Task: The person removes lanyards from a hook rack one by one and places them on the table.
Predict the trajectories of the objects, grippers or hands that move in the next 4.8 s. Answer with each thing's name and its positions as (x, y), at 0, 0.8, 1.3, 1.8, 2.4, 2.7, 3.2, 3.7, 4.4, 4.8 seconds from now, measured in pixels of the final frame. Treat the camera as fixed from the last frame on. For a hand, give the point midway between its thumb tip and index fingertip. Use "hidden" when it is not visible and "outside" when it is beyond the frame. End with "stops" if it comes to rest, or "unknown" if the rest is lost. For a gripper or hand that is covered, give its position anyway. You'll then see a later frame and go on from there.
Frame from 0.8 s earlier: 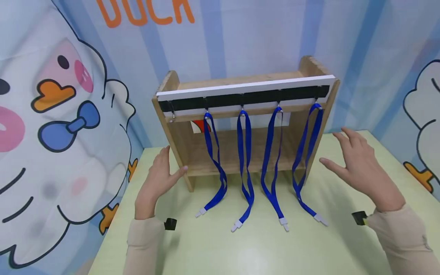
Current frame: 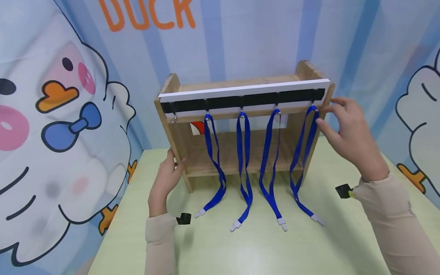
blue lanyard: (300, 163) (299, 163) (304, 164) (318, 163) (338, 175) (341, 185) (355, 201) (327, 204) (320, 214) (316, 214)
right hand: (312, 121) (311, 117) (320, 111) (343, 113) (375, 130) (387, 143) (397, 165) (343, 188) (322, 189) (314, 187)

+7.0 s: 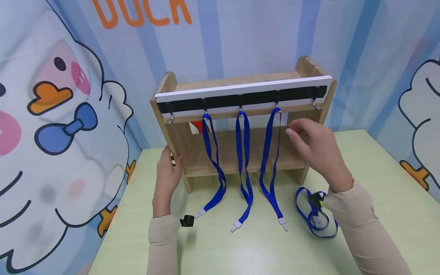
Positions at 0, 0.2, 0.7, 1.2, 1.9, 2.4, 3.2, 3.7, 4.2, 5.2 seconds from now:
blue lanyard: (269, 167) (269, 167) (270, 167) (273, 175) (287, 192) (288, 205) (282, 221) (279, 220) (278, 219) (273, 220)
right hand: (283, 131) (278, 123) (277, 114) (283, 126) (304, 155) (309, 180) (292, 203) (280, 196) (273, 191) (269, 184)

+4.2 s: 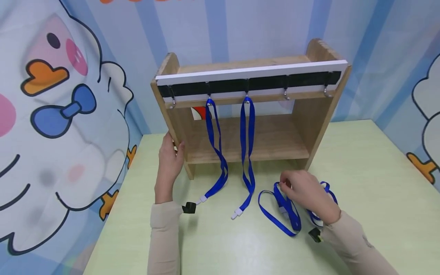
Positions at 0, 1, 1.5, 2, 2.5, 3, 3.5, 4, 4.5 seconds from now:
blue lanyard: (247, 157) (247, 157) (247, 157) (247, 157) (247, 157) (246, 159) (242, 166) (236, 180) (233, 195)
right hand: (275, 181) (271, 173) (268, 154) (259, 125) (248, 111) (246, 105) (238, 117) (229, 148) (227, 173)

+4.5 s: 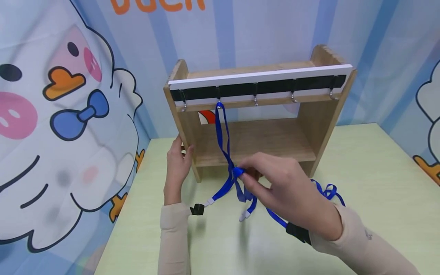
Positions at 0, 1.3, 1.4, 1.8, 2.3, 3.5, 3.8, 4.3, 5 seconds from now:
blue lanyard: (244, 194) (249, 208) (249, 208) (247, 209) (247, 210) (237, 215) stops
blue lanyard: (226, 154) (226, 154) (226, 154) (226, 154) (226, 154) (226, 154) (226, 154) (225, 154) (218, 168)
right hand: (238, 173) (249, 178) (249, 180) (246, 181) (246, 181) (228, 133) (222, 122) (218, 119) (197, 137)

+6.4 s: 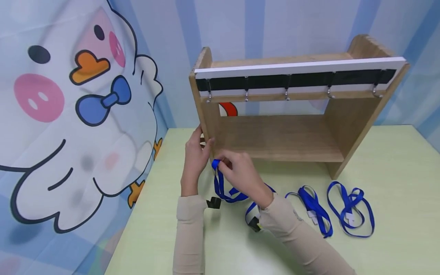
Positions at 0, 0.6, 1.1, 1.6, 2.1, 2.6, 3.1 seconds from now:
blue lanyard: (225, 189) (233, 191) (236, 192) stops
right hand: (217, 161) (232, 164) (242, 171) (246, 177) (249, 172) (246, 168) (263, 157)

